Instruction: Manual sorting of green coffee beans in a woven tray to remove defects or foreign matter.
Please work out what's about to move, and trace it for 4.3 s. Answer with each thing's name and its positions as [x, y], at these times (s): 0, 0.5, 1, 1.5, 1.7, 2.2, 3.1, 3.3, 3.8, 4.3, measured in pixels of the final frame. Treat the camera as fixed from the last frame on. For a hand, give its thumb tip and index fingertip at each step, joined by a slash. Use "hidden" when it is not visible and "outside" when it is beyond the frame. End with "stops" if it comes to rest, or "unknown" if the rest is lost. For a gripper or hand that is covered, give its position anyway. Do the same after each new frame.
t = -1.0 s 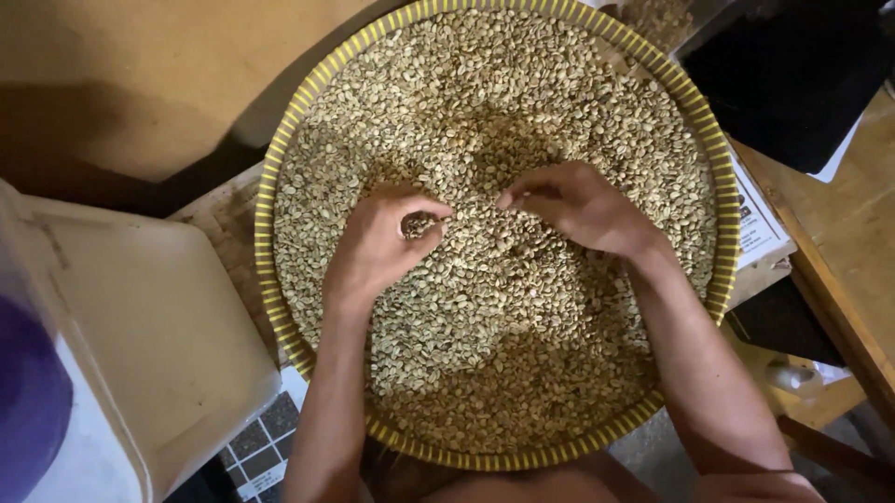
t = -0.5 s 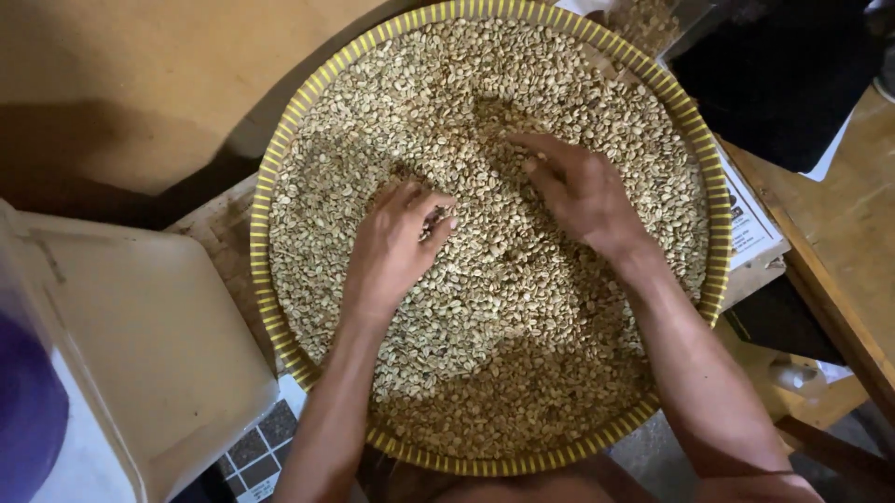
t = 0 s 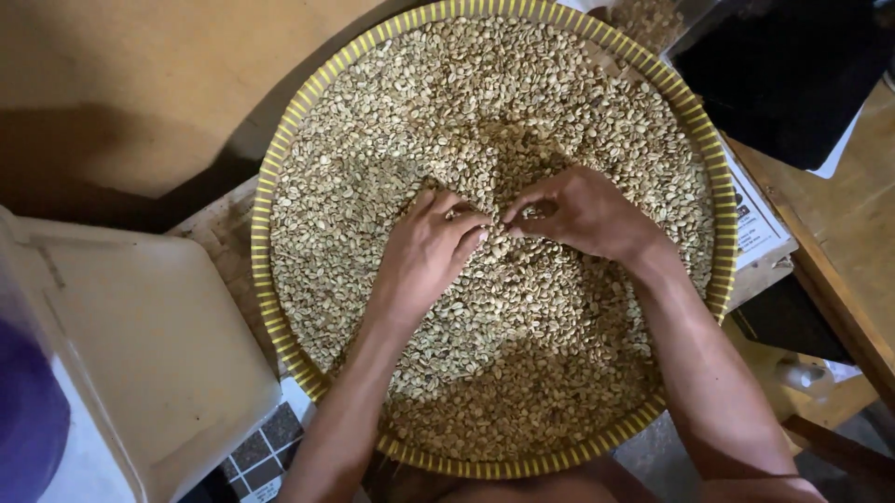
left hand: [478, 231]/[483, 224] [475, 225]/[478, 218] [482, 242]/[499, 250] [432, 200]/[454, 174] [440, 205]/[461, 188] [458, 209]/[469, 202] [454, 212]/[476, 195] [459, 214]/[480, 199] [453, 202]/[463, 177] [446, 197]/[456, 165]
right hand: [515, 226]/[505, 214] [512, 223]/[502, 212] [558, 127]/[554, 164] [548, 167]/[521, 177] [536, 187]/[510, 195] [561, 174]/[519, 164] [528, 201]/[515, 195] [524, 204]/[514, 190] [518, 217]/[490, 212] [534, 203]/[509, 195]

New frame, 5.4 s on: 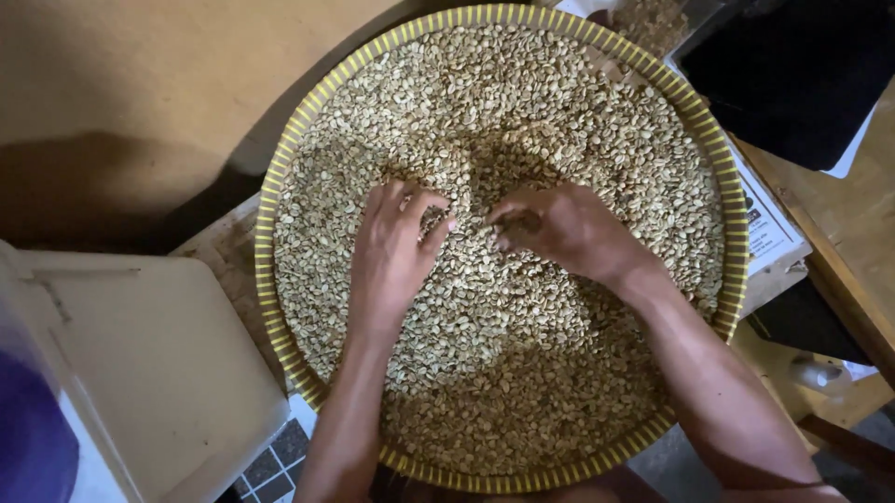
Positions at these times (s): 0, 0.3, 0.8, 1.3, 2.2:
green coffee beans: [487, 238] [486, 240] [482, 240] [486, 243] [509, 249]
left hand: [444, 220]/[442, 209] [438, 267]/[441, 258] [444, 249]/[445, 239] [450, 229]/[443, 221] [449, 214]/[479, 217]
right hand: [501, 241]/[490, 217] [517, 216]/[507, 197] [524, 204]/[502, 188] [534, 203]/[515, 195] [551, 208]/[532, 206]

